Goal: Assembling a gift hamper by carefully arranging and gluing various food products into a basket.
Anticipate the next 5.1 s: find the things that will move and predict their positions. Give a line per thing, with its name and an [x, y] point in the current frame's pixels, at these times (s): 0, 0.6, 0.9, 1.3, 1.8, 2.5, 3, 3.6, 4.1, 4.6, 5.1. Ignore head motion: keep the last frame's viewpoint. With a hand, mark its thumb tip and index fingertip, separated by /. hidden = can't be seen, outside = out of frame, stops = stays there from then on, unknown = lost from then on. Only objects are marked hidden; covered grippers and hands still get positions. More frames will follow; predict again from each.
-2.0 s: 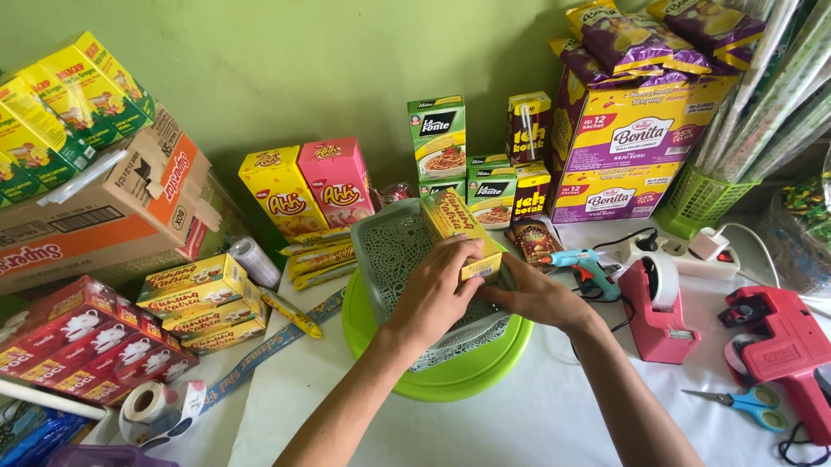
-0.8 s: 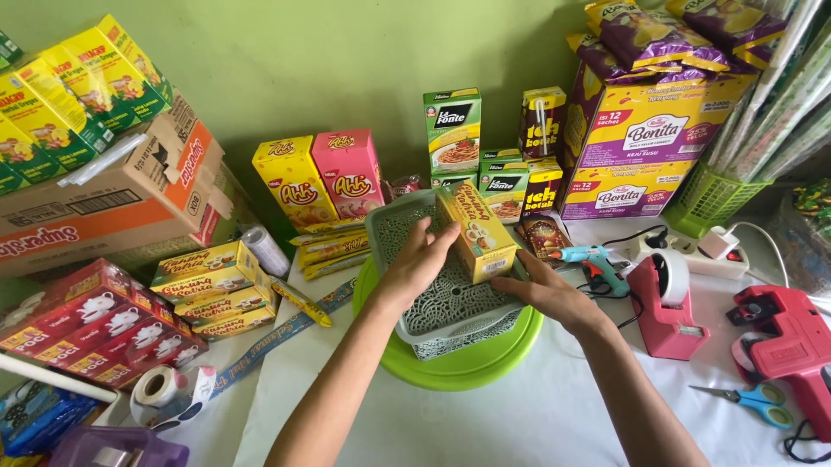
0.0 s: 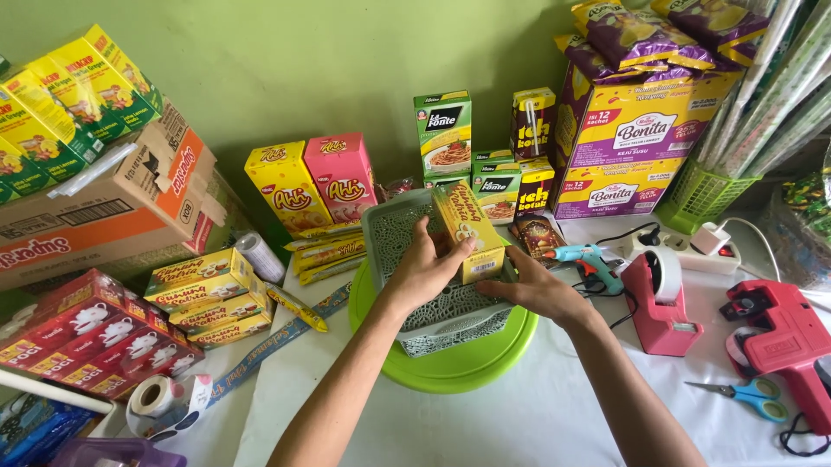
yellow Gunung Satria box: [469, 230] [470, 232] [469, 232] [470, 232] [466, 241] [452, 259] stops
left hand: [476, 238]/[427, 217] [478, 238]/[430, 223] [472, 239]/[440, 232] [475, 241]/[451, 235] [443, 229]/[427, 219] [457, 314]/[426, 226] [439, 317]/[430, 230] [438, 312]/[418, 235] [621, 308]/[621, 271] [664, 360]/[648, 297] [661, 340]/[655, 293]
right hand: [459, 290]/[477, 262] [451, 286]/[484, 248] [467, 277]/[490, 244] [477, 275]/[497, 220] [485, 322]/[492, 258] [505, 295]/[513, 256] [476, 301]/[489, 213] [499, 296]/[517, 210] [673, 294]/[672, 304] [673, 305]/[675, 325] [674, 309]/[676, 332]

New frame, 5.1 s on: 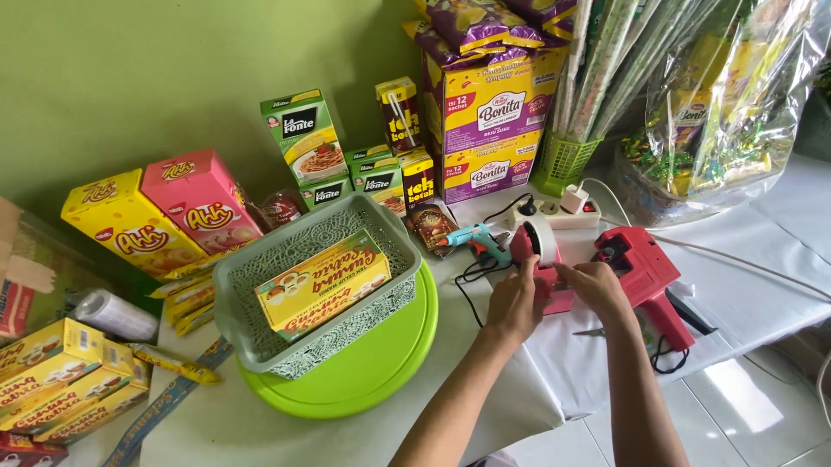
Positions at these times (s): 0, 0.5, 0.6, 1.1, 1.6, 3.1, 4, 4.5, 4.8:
small piece of tape: hidden [563, 279] [564, 279] [565, 284] [565, 286] [300, 327] [348, 331] [325, 326] [321, 320]
left hand: [548, 299]/[536, 258] [547, 301]/[546, 261] [547, 300]/[549, 263] [548, 300]/[556, 273] [547, 302]/[555, 268] [323, 298]/[332, 286] [324, 319]/[293, 256] [309, 313]/[307, 271] [319, 317]/[312, 276]
right hand: [554, 268]/[560, 287] [569, 289]/[566, 304] [569, 290]/[566, 307] [569, 296]/[572, 321] [562, 295]/[575, 308] [355, 312]/[355, 292] [379, 312]/[374, 310] [345, 316]/[348, 325] [343, 314]/[346, 324]

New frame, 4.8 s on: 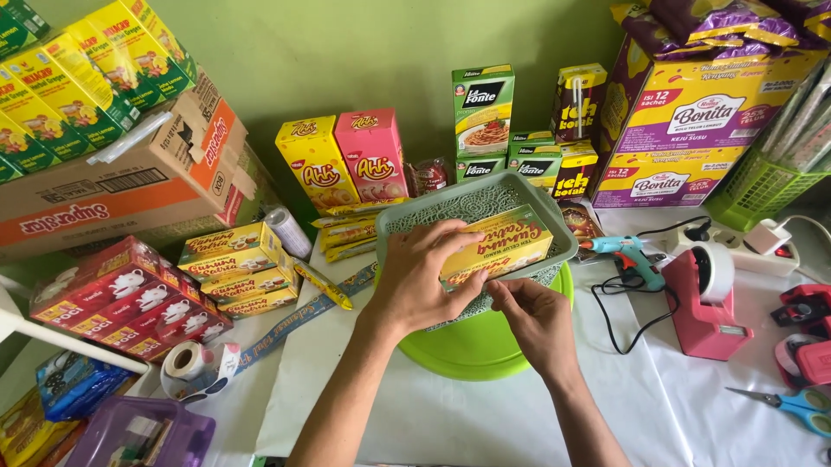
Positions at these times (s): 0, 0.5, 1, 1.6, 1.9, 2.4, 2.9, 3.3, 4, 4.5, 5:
yellow Gunung Satria box: [492, 246] [492, 244] [492, 246] [491, 246] [491, 246] [492, 246] [491, 247] [487, 246] [475, 251] [451, 248] [437, 237]
left hand: [490, 277]/[482, 239] [491, 269]/[480, 237] [502, 282]/[480, 239] [492, 272]/[479, 239] [488, 271]/[477, 239] [489, 270]/[475, 241] [489, 271]/[478, 239] [486, 272]/[475, 235] [388, 251]/[355, 227] [376, 253]/[362, 240] [435, 291]/[403, 221]
right hand: [490, 284]/[488, 295] [491, 295]/[491, 307] [488, 285]/[489, 301] [486, 299]/[486, 298] [488, 297]/[485, 297] [487, 298]/[491, 301] [494, 290]/[512, 308] [488, 298]/[517, 318] [569, 267]/[592, 204] [577, 235]/[586, 214] [554, 267]/[547, 249]

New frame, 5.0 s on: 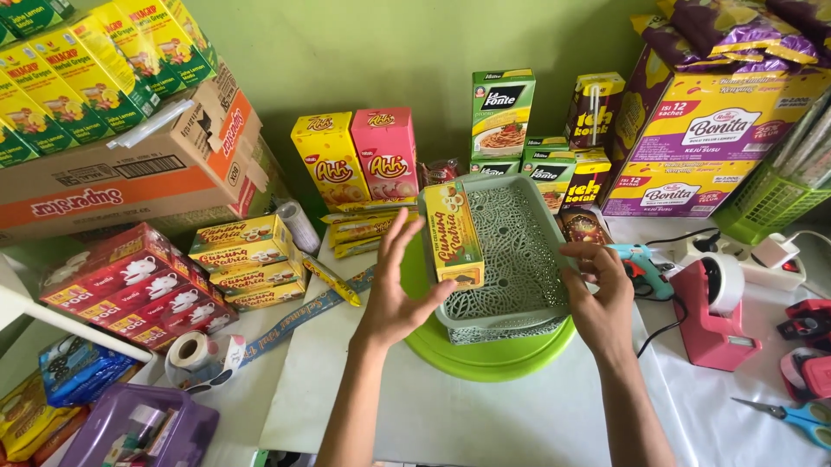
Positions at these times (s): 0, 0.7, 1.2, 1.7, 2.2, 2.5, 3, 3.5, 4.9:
small piece of tape: hidden hidden hidden hidden hidden [735, 327] [745, 344] [735, 345] [507, 327]
left hand: [453, 287]/[422, 217] [457, 290]/[423, 219] [677, 323]/[692, 301] [741, 373]/[731, 293] [720, 354]/[709, 291] [722, 351]/[723, 301] [717, 351]/[732, 308] [716, 353]/[732, 311] [508, 318]/[514, 310]
right hand: [568, 270]/[561, 251] [584, 268]/[579, 251] [745, 291]/[738, 281] [736, 313]/[735, 332] [736, 321]/[730, 340] [748, 330]/[738, 348] [745, 354]/[736, 375] [732, 354]/[741, 374] [508, 342]/[505, 334]

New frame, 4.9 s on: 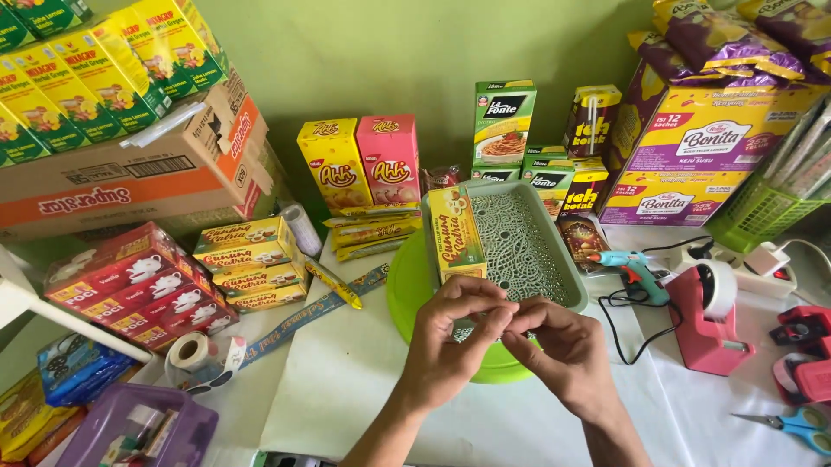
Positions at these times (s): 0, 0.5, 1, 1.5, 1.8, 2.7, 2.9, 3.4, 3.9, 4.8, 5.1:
small piece of tape: [508, 324] [499, 322] [480, 325] [469, 324] [497, 311] [477, 293] [475, 293] [471, 293] [469, 301] [471, 298] [473, 295]
left hand: [510, 315]/[515, 308] [486, 322]/[494, 304] [473, 318]/[484, 312] [469, 301]/[475, 289] [463, 298]/[470, 287] [423, 276]/[431, 244] [442, 276]/[450, 245] [460, 289]/[461, 252] [435, 284]/[461, 248] [465, 303]/[424, 237] [469, 299]/[449, 226]
right hand: [508, 340]/[505, 332] [491, 331]/[486, 325] [487, 335]/[485, 333] [477, 335]/[480, 297] [496, 323]/[497, 288] [477, 300]/[486, 279] [477, 301]/[491, 274] [477, 303]/[492, 276] [473, 316]/[497, 285] [481, 303]/[497, 282] [482, 301]/[498, 281]

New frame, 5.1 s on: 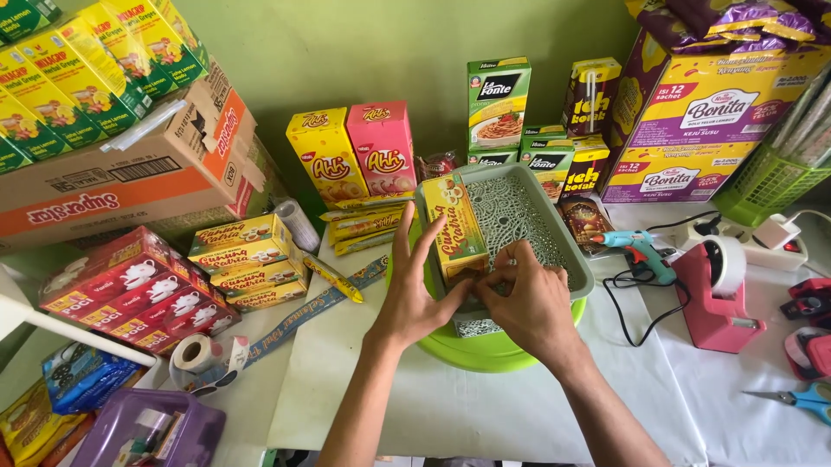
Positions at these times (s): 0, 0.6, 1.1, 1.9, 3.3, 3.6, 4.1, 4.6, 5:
yellow Gunung Satria box: [454, 230] [456, 227] [455, 227] [454, 227] [453, 227] [453, 227] [452, 227] [451, 226] [456, 205]
grey-green plastic basket: [503, 246] [503, 246] [503, 246] [503, 246] [503, 246] [503, 246] [498, 251] [495, 252] [487, 257]
left hand: [469, 289]/[444, 214] [465, 283]/[461, 230] [465, 279]/[460, 230] [466, 279]/[460, 232] [466, 276]/[459, 233] [463, 275]/[457, 233] [467, 278]/[447, 219] [454, 291]/[418, 232] [391, 238]/[361, 220]
right hand: [483, 289]/[498, 268] [473, 294]/[492, 264] [482, 290]/[493, 264] [463, 288]/[526, 199] [464, 308]/[509, 201] [460, 295]/[496, 192] [459, 291]/[491, 199] [473, 282]/[510, 200] [485, 323]/[489, 276]

